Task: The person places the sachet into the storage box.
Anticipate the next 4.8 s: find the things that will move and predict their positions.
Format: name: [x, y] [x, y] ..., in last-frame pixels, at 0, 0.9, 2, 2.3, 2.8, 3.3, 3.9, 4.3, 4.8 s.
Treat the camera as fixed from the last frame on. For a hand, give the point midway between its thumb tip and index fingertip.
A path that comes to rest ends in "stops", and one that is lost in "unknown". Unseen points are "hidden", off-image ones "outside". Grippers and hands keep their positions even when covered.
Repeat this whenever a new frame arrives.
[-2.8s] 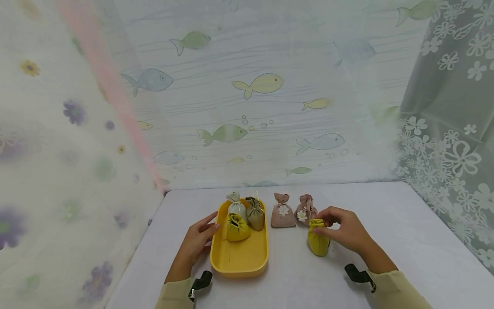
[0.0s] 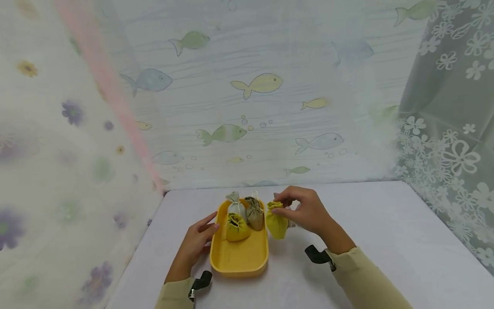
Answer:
yellow drawstring sachet: [277, 222] [259, 224] [255, 237] stops
right hand: [271, 207] [254, 209] [248, 223] [248, 224] [248, 224] [258, 221] [281, 207] [296, 199] [302, 198]

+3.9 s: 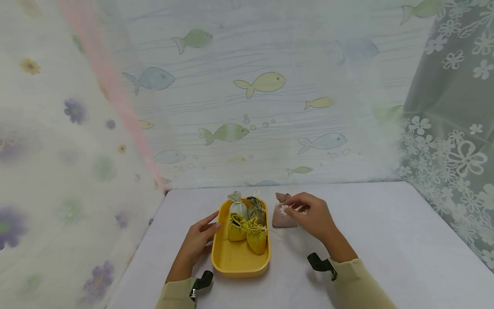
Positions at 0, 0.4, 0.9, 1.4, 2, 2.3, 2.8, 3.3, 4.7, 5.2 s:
pink sachet with white flower: [309, 211] [309, 211] [309, 211] [309, 211] [307, 215] [308, 216] [308, 215] [306, 215] [290, 217] [281, 224]
right hand: [283, 207] [298, 199] [305, 198] [306, 199] [302, 203] [304, 203] [305, 203] [304, 201] [288, 201] [275, 210]

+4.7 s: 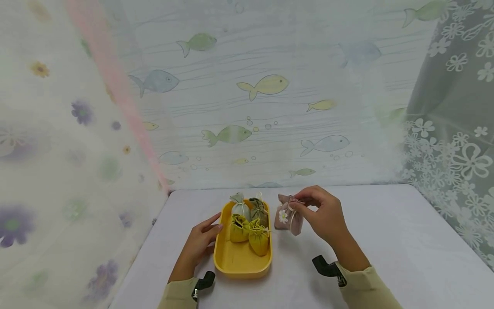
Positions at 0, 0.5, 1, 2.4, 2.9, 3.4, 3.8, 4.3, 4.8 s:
pink sachet with white flower: [292, 218] [282, 224] [274, 233] [238, 254] [234, 253] [231, 259] stops
right hand: [290, 202] [277, 211] [266, 220] [227, 238] [223, 237] [221, 247] [220, 248] [222, 244] [229, 234]

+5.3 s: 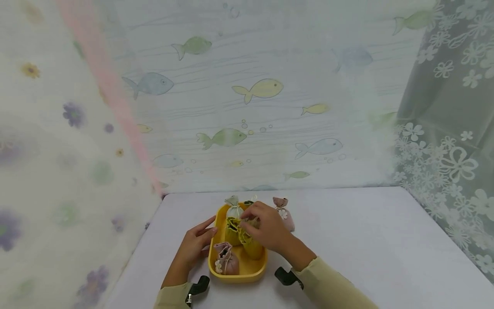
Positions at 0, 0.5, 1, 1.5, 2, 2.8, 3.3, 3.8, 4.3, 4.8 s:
right hand: [238, 222] [256, 204] [265, 198] [275, 198] [276, 200] [276, 202] [278, 206] [281, 206] [277, 205] [273, 206]

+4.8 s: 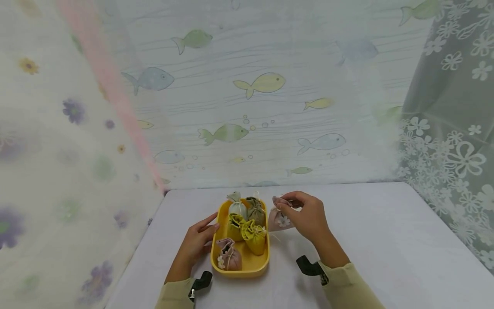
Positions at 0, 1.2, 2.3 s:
flat pink sachet with white flower: [279, 217] [260, 240] [252, 250]
right hand: [276, 202] [256, 222] [247, 237]

